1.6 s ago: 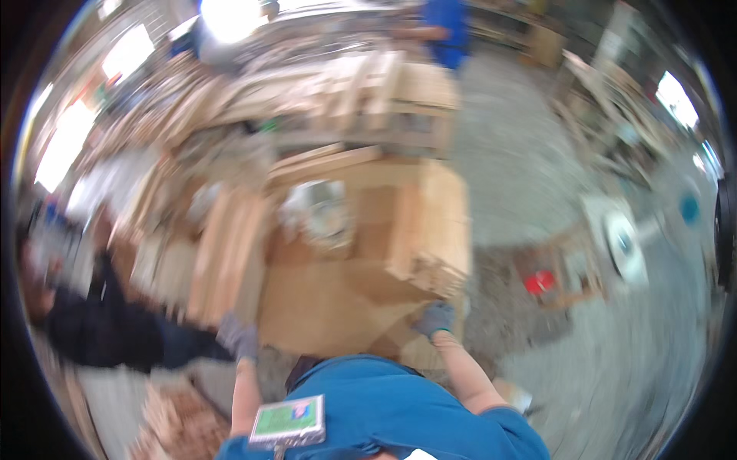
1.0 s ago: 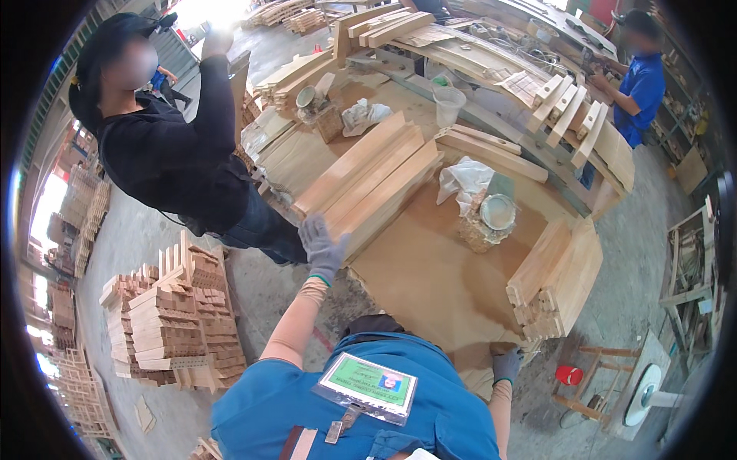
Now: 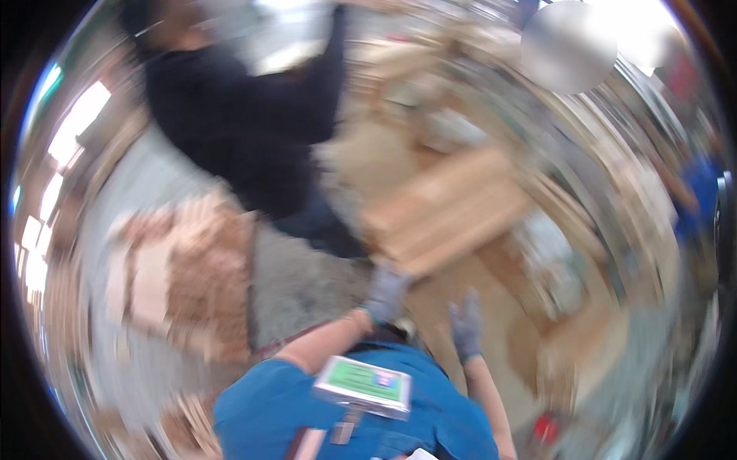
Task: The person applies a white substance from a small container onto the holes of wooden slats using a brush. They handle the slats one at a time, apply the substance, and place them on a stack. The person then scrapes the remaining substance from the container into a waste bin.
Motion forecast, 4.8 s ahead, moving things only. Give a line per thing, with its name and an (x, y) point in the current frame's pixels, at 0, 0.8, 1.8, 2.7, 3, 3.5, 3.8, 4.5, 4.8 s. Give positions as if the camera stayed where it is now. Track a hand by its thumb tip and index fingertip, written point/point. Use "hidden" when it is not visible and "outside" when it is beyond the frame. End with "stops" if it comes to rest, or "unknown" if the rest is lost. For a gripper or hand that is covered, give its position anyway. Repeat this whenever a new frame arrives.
thin wooden glue brush: hidden hidden (513, 385) (576, 355) (556, 377) (593, 381) (610, 382) (593, 337) (589, 334)
curved wooden slat with two end holes: hidden (514, 284) (504, 310) (543, 298) (562, 329) (565, 342) (536, 285) (507, 300) (511, 298)
curved wooden slat with two end holes: hidden hidden (535, 313) (549, 317) (561, 352) (565, 360) (540, 304) (509, 318) (514, 315)
left hand: (404, 285)/(409, 272) (481, 291)/(483, 296) (504, 295)/(512, 307) (524, 330)/(541, 314) (508, 362)/(540, 336) (525, 367)/(555, 336) (506, 326)/(533, 291) (487, 332)/(505, 299) (492, 328)/(510, 298)
right hand: (451, 305)/(472, 286) (502, 298)/(502, 291) (487, 372)/(520, 369) (565, 336)/(598, 326) (587, 351)/(593, 326) (578, 361)/(597, 343) (616, 379)/(619, 364) (588, 327)/(588, 330) (593, 336)/(593, 335)

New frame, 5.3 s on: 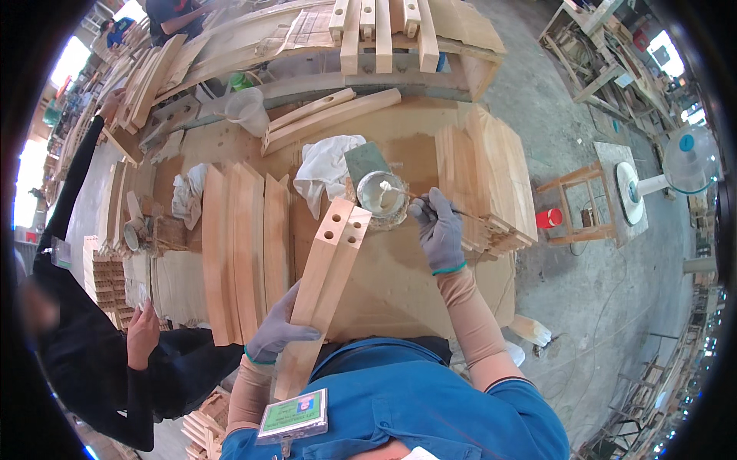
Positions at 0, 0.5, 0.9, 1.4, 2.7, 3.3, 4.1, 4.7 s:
thin wooden glue brush: (424, 201) (431, 240) (429, 251) (420, 278) (406, 203) (407, 258) (427, 257) (428, 196)
curved wooden slat with two end holes: (309, 287) (319, 296) (319, 302) (319, 306) (318, 307) (310, 302) (312, 302) (304, 301)
curved wooden slat with two end holes: (330, 293) (343, 304) (343, 309) (343, 312) (341, 316) (335, 308) (337, 310) (328, 308)
left hand: (320, 337)/(317, 280) (327, 354)/(327, 289) (327, 361)/(327, 293) (329, 360)/(327, 293) (327, 363)/(323, 296) (317, 365)/(318, 299) (316, 367)/(321, 303) (314, 361)/(309, 297)
right hand: (436, 194)/(432, 197) (435, 228)/(435, 237) (423, 251)/(434, 250) (414, 279)/(427, 276) (369, 223)/(387, 224) (407, 257)/(416, 260) (406, 262)/(424, 261) (409, 196)/(414, 200)

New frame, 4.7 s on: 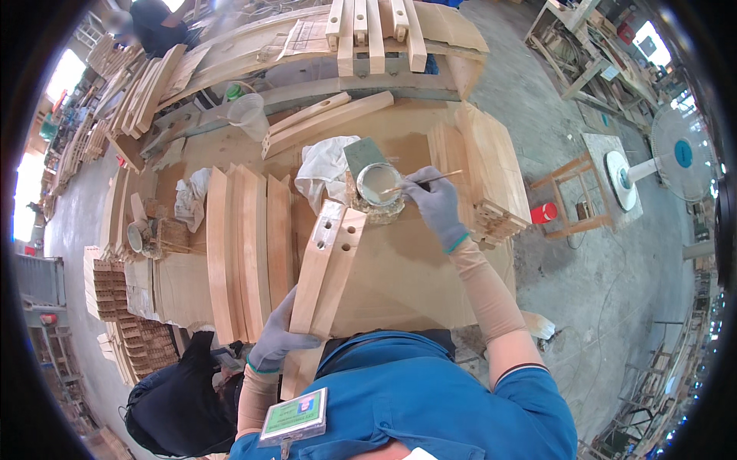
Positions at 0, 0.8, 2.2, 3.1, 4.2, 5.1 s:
thin wooden glue brush: (421, 182) (424, 190) (420, 223) (402, 152) (392, 146) (434, 252)
curved wooden slat with two end holes: (309, 287) (292, 277) (305, 281) (308, 287) (309, 286) (295, 290)
curved wooden slat with two end holes: (332, 293) (314, 280) (333, 285) (334, 291) (334, 290) (323, 293)
left hand: (320, 346)/(313, 285) (310, 328)/(299, 277) (320, 345)/(309, 277) (327, 343)/(312, 277) (326, 349)/(311, 280) (313, 357)/(307, 292)
right hand: (403, 183)/(409, 186) (424, 185)/(423, 185) (413, 227)/(427, 223) (365, 183)/(378, 187) (358, 175)/(380, 175) (398, 247)/(421, 250)

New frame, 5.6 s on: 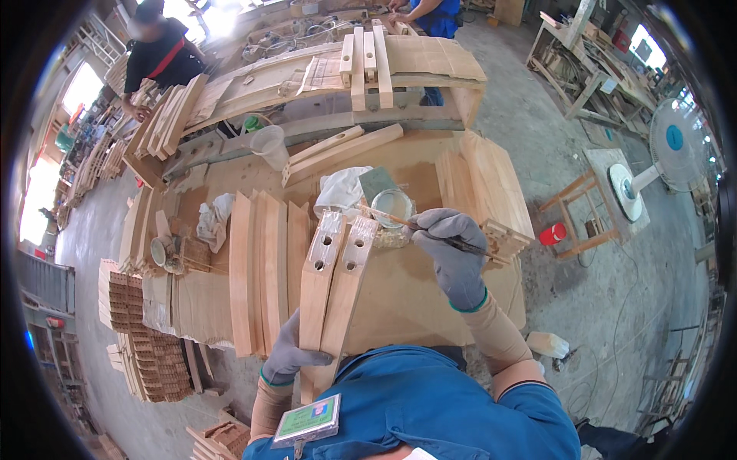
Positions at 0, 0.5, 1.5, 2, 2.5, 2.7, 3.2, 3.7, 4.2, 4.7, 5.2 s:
thin wooden glue brush: (426, 231) (434, 241) (394, 309) (394, 307) (394, 304) (444, 231) (488, 204) (512, 188) (527, 178) (512, 239) (505, 239)
curved wooden slat with two end holes: (314, 299) (315, 300) (314, 281) (266, 265) (271, 247) (372, 161) (440, 86) (437, 75) stops
curved wooden slat with two end holes: (341, 304) (341, 304) (348, 266) (297, 247) (300, 224) (402, 152) (455, 84) (469, 69) stops
left hand: (329, 362)/(326, 306) (330, 362)/(327, 307) (354, 323)/(317, 255) (310, 303)/(282, 248) (284, 256)/(267, 205) (315, 266)/(297, 222) (315, 273)/(311, 257) (317, 266)/(320, 255) (319, 282)/(325, 268) (334, 309)/(338, 291) (345, 313)/(347, 296)
right hand: (414, 241)/(432, 243) (418, 238)/(435, 249) (372, 323)/(374, 272) (366, 340)/(363, 280) (362, 336)/(360, 273) (408, 260)/(414, 208) (450, 102)/(444, 102) (469, 76)/(462, 82) (505, 176)/(521, 170) (494, 219)/(504, 226) (500, 221)/(505, 228)

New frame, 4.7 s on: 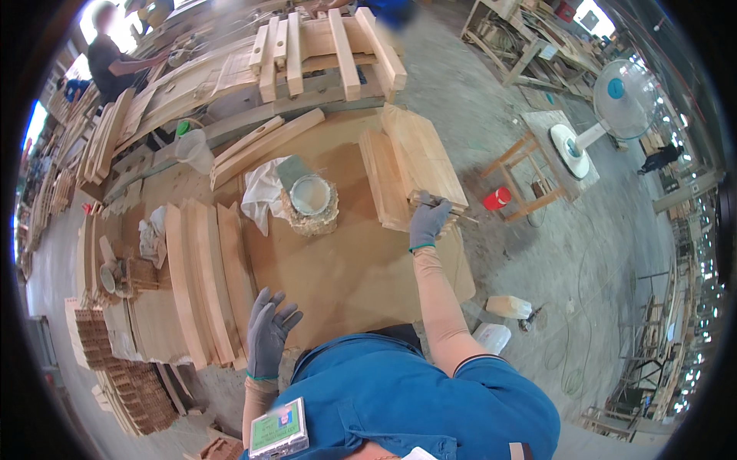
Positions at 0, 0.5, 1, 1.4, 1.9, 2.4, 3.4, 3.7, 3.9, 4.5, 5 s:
thin wooden glue brush: (444, 209) (437, 210) (452, 240) (403, 207) (405, 198) (360, 237) (360, 189) (358, 193) (351, 193) (356, 190) (360, 195)
wooden slat with end and side holes: (415, 159) (413, 154) (399, 180) (388, 175) (387, 176) (280, 256) (271, 293) (273, 287) stops
wooden slat with end and side holes: hidden (439, 158) (418, 180) (404, 168) (412, 183) stops
left hand: (267, 307)/(269, 289) (277, 310)/(279, 292) (289, 303)/(291, 285) (296, 298)/(300, 279) (296, 281)/(302, 258) (267, 254)/(287, 248) (270, 291)/(279, 283) (272, 288)/(280, 276) (277, 283)/(283, 270) stops
right hand: (422, 191)/(435, 198) (429, 193)/(436, 199) (411, 228)/(434, 225) (394, 204)/(407, 190) (384, 207)/(394, 197) (351, 263)/(342, 249) (349, 188)/(351, 188) (367, 188)/(363, 188) (367, 186)/(363, 187) (344, 190)/(348, 191) (365, 190)/(363, 190)

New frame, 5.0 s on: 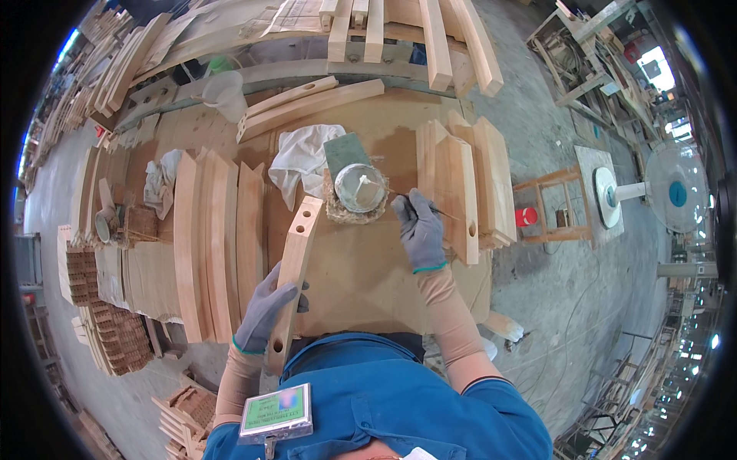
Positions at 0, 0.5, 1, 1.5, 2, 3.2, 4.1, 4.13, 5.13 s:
thin wooden glue brush: (409, 199) (417, 197) (408, 221) (402, 246) (410, 224) (398, 282) (399, 283) (400, 281) (411, 201)
wooden slat with end and side holes: (291, 282) (302, 277) (310, 280) (308, 286) (304, 291) (291, 316) (292, 317) (292, 316) (275, 299)
left hand: (295, 284)/(300, 267) (309, 287)/(313, 256) (317, 296)/(317, 259) (316, 305)/(316, 262) (312, 309)/(310, 264) (299, 340)/(302, 293) (297, 348)/(302, 292) (298, 349)/(303, 291) (282, 311)/(281, 284)
right hand: (416, 195)/(414, 195) (426, 189)/(424, 195) (414, 218)/(419, 222) (400, 251)/(413, 246) (419, 213)/(423, 222) (377, 278)/(397, 282) (379, 287)/(408, 297) (379, 285)/(408, 294) (394, 201)/(396, 200)

